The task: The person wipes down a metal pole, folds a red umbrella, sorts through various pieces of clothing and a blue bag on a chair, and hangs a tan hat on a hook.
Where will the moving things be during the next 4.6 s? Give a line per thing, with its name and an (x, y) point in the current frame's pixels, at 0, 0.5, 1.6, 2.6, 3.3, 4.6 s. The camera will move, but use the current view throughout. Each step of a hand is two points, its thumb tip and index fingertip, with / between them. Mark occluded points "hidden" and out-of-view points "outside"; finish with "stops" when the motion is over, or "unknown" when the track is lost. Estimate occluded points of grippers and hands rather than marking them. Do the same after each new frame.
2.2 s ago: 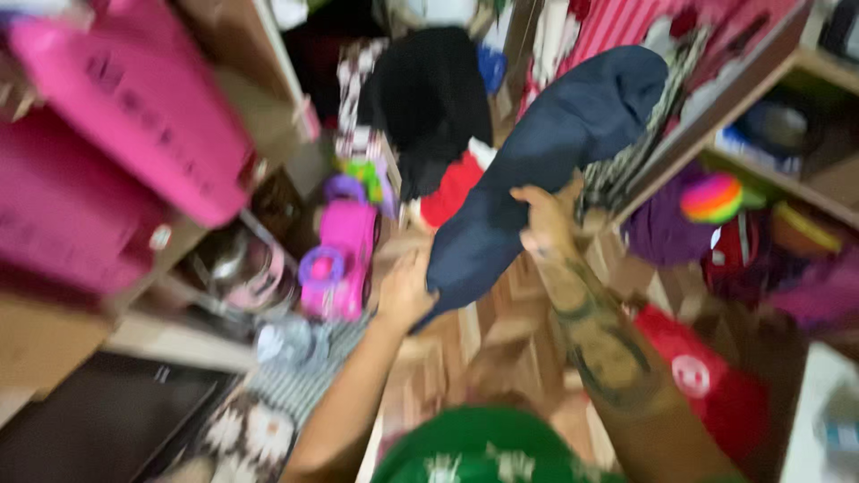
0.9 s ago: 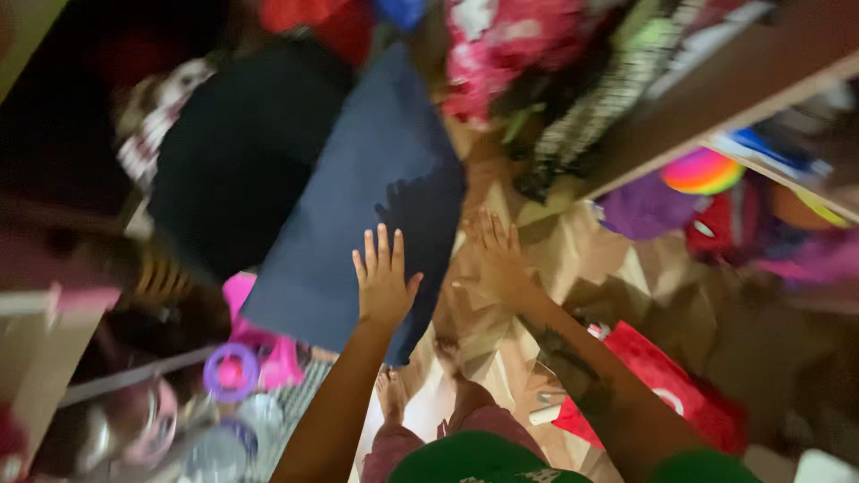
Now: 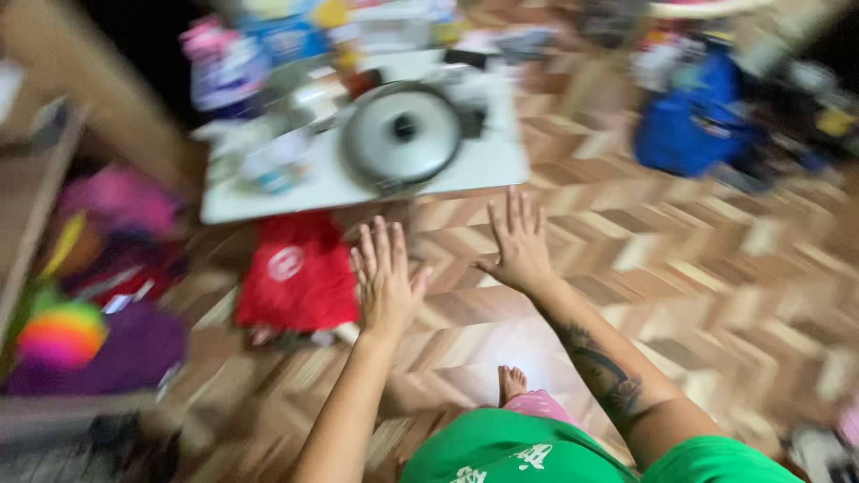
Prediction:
blue tote bag of snacks: (691, 123) (691, 123) (691, 123) (701, 164) (714, 187) (571, 49)
left hand: (428, 270)/(394, 223) (640, 282)/(643, 227) (671, 185)/(668, 170) (653, 166)/(646, 170) (683, 149)/(684, 148) (537, 15)/(540, 17)
right hand: (474, 264)/(492, 198) (683, 287)/(755, 256) (723, 211)/(751, 217) (737, 197)/(734, 195) (731, 199)/(721, 184) (606, 50)/(594, 37)

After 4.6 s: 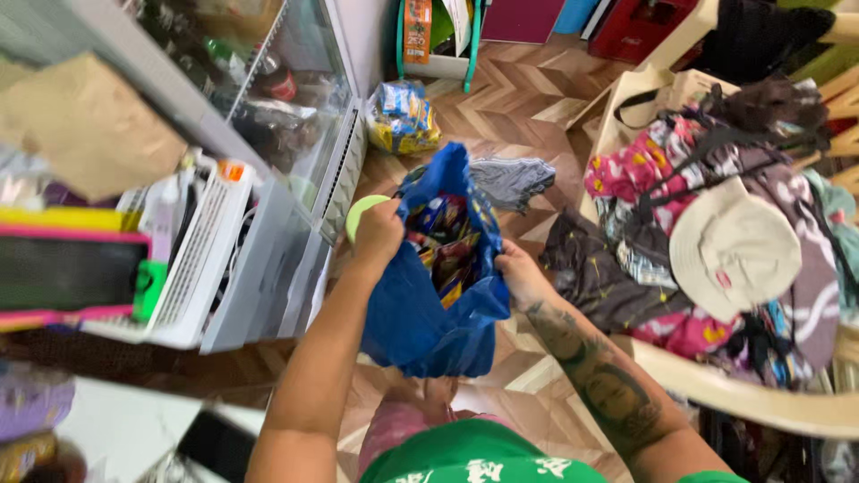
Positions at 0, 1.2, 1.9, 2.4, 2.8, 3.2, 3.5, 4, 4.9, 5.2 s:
blue tote bag of snacks: (436, 268) (455, 81) (484, 72) stops
cream plastic bench: (732, 241) (732, 241) (732, 241) (732, 241) (732, 241) (732, 241) (612, 89) (630, 190) (641, 252) (658, 266)
left hand: (392, 214)/(399, 213) (403, 89)/(407, 88) (509, 92)/(525, 67) (583, 164)/(617, 145) (608, 244)/(639, 228) (632, 232)/(648, 217) (651, 236)/(650, 215) (654, 298)/(639, 272) (676, 366)/(669, 343) (690, 387)/(683, 364)
right hand: (492, 268)/(478, 246) (475, 128)/(468, 122) (516, 128)/(535, 101) (618, 221)/(659, 221) (633, 270)/(675, 269) (654, 257)/(686, 252) (668, 238)/(700, 226) (692, 268)/(690, 263) (719, 346)/(712, 334) (739, 366)/(729, 356)

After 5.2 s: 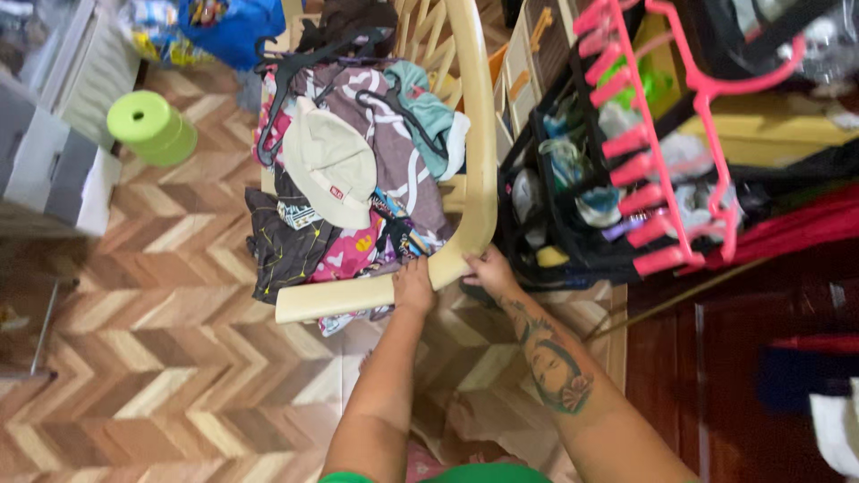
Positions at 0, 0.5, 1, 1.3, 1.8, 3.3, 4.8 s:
cream plastic bench: (383, 148) (407, 204) (404, 250) (428, 257) (432, 212) (410, 192) hidden
tan bucket hat: (329, 164) (329, 164) (329, 164) (329, 164) (329, 164) (324, 263) outside
left hand: (427, 282)/(423, 258) (430, 339)/(440, 299) (412, 388)/(426, 344) (408, 406)/(430, 363) (362, 363)/(391, 327) (272, 270)/(278, 251) unknown
right hand: (462, 251)/(461, 243) (496, 287)/(496, 286) (492, 341)/(493, 338) (505, 361)/(512, 368) (515, 304)/(565, 276) (325, 249)/(317, 237) outside

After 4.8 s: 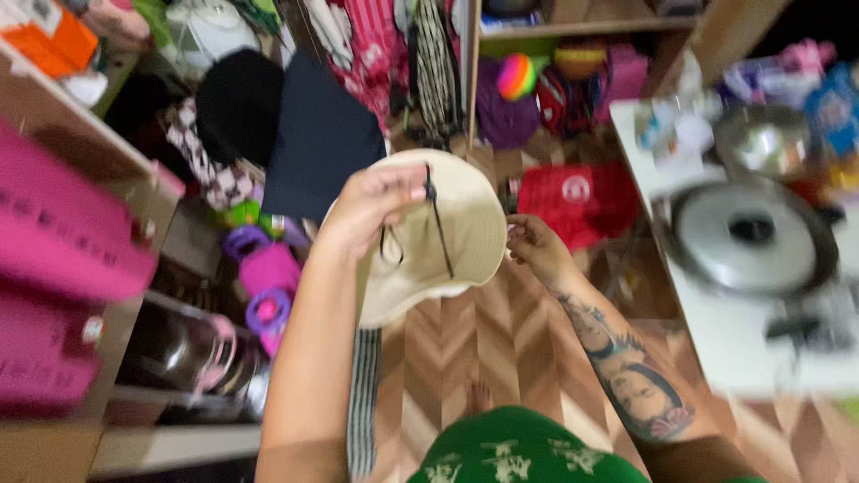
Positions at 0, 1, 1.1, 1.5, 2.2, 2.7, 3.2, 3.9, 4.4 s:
tan bucket hat: (423, 235) outside outside outside outside outside outside outside outside
left hand: (417, 199)/(423, 181) outside outside outside outside outside outside outside outside
right hand: (511, 241)/(504, 222) outside outside outside outside outside outside outside outside

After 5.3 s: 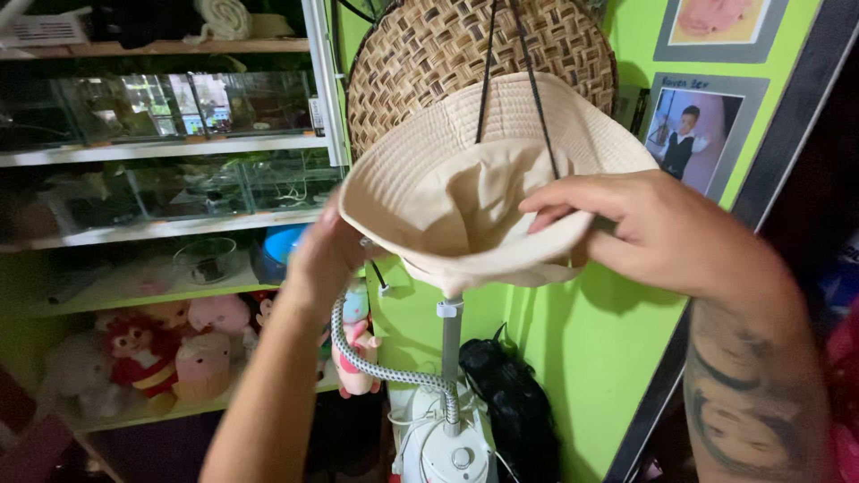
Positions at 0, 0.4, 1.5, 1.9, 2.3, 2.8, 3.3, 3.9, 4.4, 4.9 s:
tan bucket hat: (490, 188) (462, 151) (513, 123) (536, 117) (501, 151) (478, 194) hidden hidden hidden hidden
left hand: (355, 216)/(378, 170) (247, 182)/(307, 141) (369, 164)/(439, 135) (395, 175)/(365, 131) (388, 231)/(366, 195) (360, 402)/(314, 364) outside unknown
right hand: (579, 243)/(524, 203) (600, 37)/(574, 12) (630, 103)/(602, 92) (652, 118)/(628, 115) (591, 183)/(591, 187) (423, 425)/(446, 350) outside unknown

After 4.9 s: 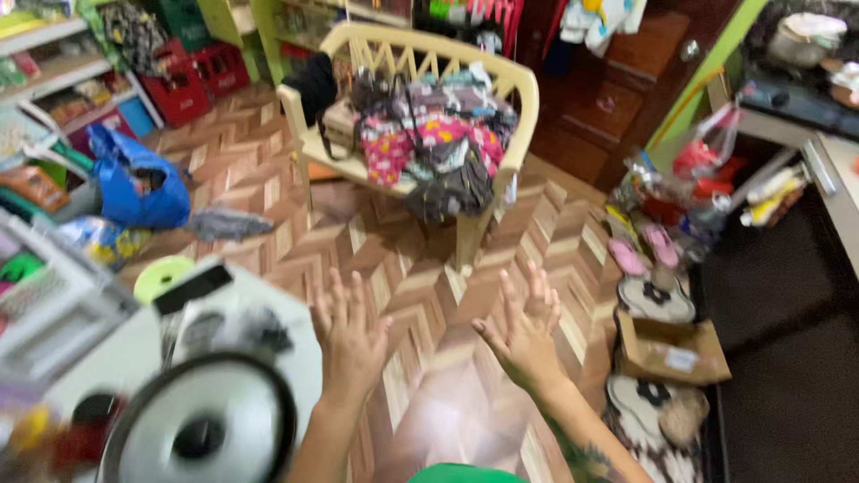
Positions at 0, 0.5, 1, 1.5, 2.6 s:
black clothes hanger: (409, 123) (409, 123) (409, 123) (409, 123) (409, 101)
purple clothes hanger: hidden hidden (349, 91) (349, 91) (348, 50)
left hand: (388, 321)/(355, 276) (373, 155)/(352, 120) (307, 93)/(291, 66) (340, 105)/(334, 95) (343, 57)/(346, 59)
right hand: (473, 324)/(506, 272) (466, 153)/(489, 123) (379, 129)/(394, 116) (377, 138)/(380, 127) (403, 66)/(405, 76)

